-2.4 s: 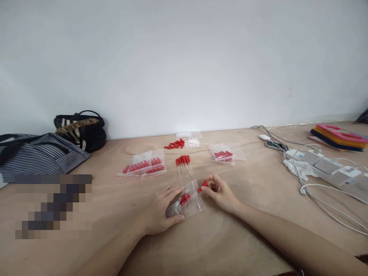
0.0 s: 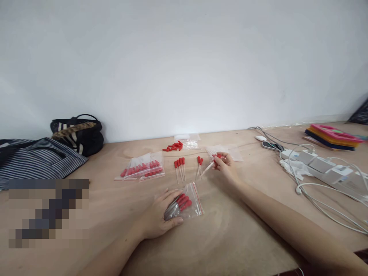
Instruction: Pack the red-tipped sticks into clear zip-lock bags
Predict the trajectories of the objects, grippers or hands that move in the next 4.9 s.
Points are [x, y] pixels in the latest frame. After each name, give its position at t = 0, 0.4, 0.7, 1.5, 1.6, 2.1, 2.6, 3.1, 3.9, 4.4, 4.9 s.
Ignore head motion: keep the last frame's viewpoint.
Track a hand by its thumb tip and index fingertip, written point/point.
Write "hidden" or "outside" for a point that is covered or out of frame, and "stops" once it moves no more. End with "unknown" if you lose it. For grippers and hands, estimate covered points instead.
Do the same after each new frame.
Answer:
red-tipped stick: [209, 167] [206, 187] [196, 201] hidden hidden hidden hidden hidden hidden hidden hidden
red-tipped stick: [198, 169] [198, 169] [198, 169] [196, 170] [197, 170] [211, 183] [198, 191] [190, 190] [185, 194] [185, 201] [185, 199]
right hand: [213, 158]/[216, 156] [209, 179]/[209, 178] [201, 198]/[200, 196] [205, 165]/[197, 163] [204, 164]/[199, 164] [224, 177]/[217, 178] [211, 190]/[205, 189] [203, 189]/[194, 187] [195, 194]/[185, 190] [194, 202]/[192, 197] [193, 195]/[194, 194]

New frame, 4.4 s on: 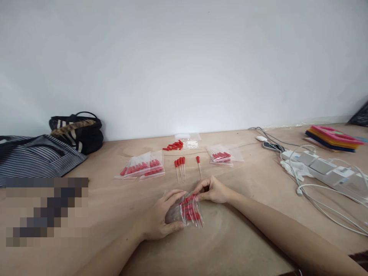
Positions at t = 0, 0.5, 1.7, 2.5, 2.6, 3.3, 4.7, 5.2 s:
clear zip-lock bag: [184, 209] [186, 208] [185, 209] [185, 210] [185, 210] [216, 182] [204, 170] [202, 168]
left hand: [183, 226]/[187, 193] [183, 224]/[186, 194] [181, 218]/[183, 192] [180, 220]/[182, 192] [181, 221]/[183, 192] [179, 200]/[185, 187] [200, 183]/[198, 186] [199, 181]/[199, 186]
right hand: [195, 202]/[192, 197] [193, 195]/[194, 194] [190, 196]/[191, 197] [187, 197]/[187, 193] [188, 197]/[187, 195] [225, 168]/[228, 170] [209, 181]/[206, 177] [206, 176]/[203, 174]

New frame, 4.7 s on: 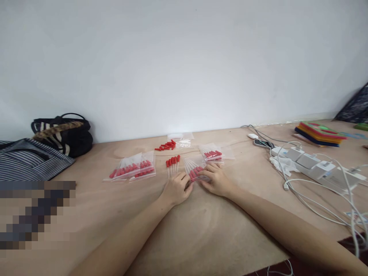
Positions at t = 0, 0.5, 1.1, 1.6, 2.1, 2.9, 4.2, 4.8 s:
left hand: [192, 183]/[190, 186] [191, 181]/[191, 186] [193, 186]/[196, 186] [191, 182]/[191, 184] [193, 182]/[195, 181] [189, 181]/[189, 184] [193, 181]/[195, 183] [188, 179]/[191, 179]
right hand: [200, 181]/[198, 176] [198, 176]/[195, 173] [212, 184]/[207, 180] [213, 176]/[208, 176] [210, 174]/[208, 175] [209, 176]/[209, 178] [198, 182]/[197, 183] [200, 181]/[199, 182]

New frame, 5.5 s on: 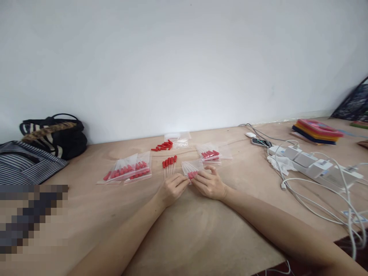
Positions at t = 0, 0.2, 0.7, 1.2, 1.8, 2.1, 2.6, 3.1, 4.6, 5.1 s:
clear zip-lock bag: [192, 171] [192, 171] [194, 172] [189, 161] [204, 153] stops
clear zip-lock bag: [223, 152] [223, 152] [223, 152] [223, 152] [223, 152] [224, 152] [226, 149] [168, 216] [151, 209] [151, 209]
left hand: [189, 182]/[192, 183] [188, 182]/[190, 184] [186, 181]/[186, 188] [186, 190]/[187, 185] [180, 202]/[183, 202] [179, 204]/[182, 204] [180, 204]/[182, 202] [150, 198]/[155, 193] [178, 218]/[177, 188] [176, 220]/[174, 187]
right hand: [194, 181]/[193, 183] [196, 180]/[195, 182] [210, 176]/[209, 179] [199, 164]/[198, 165] [226, 151]/[231, 152] [227, 154]/[232, 155] [233, 142]/[233, 142] [173, 194]/[179, 193] [185, 228]/[176, 213] [186, 236]/[169, 202]

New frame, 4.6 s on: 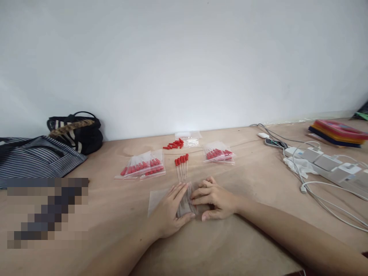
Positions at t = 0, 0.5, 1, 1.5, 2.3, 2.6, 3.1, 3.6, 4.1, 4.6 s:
red-tipped stick: [186, 164] [186, 164] [186, 164] [186, 164] [189, 169] [205, 180] [184, 201] [177, 206] stops
left hand: [192, 214]/[190, 185] [190, 216]/[187, 184] [190, 220]/[186, 182] [186, 214]/[186, 185] [188, 218]/[186, 186] [189, 216]/[187, 185] [190, 214]/[189, 185] [190, 219]/[188, 183] [179, 226]/[175, 190] [183, 227]/[181, 192]
right hand: [200, 224]/[190, 208] [201, 232]/[184, 197] [199, 236]/[180, 214] [197, 167]/[189, 165] [193, 161]/[193, 163] [215, 167]/[211, 169] [195, 198]/[186, 201] [192, 187]/[193, 186] [190, 162]/[184, 160] [191, 163]/[191, 163]

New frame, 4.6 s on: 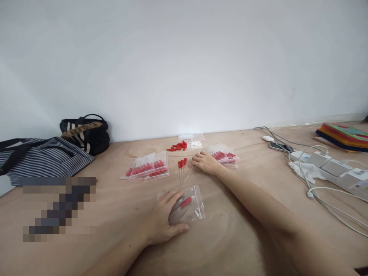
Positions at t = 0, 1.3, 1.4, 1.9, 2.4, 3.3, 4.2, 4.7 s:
red-tipped stick: [189, 171] [195, 199] [189, 204] [188, 207] [188, 207] [188, 207] hidden hidden
red-tipped stick: [185, 168] [185, 168] [185, 168] [185, 168] [188, 170] [219, 183] [192, 209] hidden
left hand: [186, 229]/[184, 193] [191, 223]/[191, 192] stops
right hand: [195, 165]/[194, 165] [204, 198]/[200, 194] [202, 200]/[198, 193] [203, 169]/[195, 168] [194, 163]/[189, 162] [232, 176]/[224, 178] [202, 208]/[201, 203] [199, 171]/[197, 172]

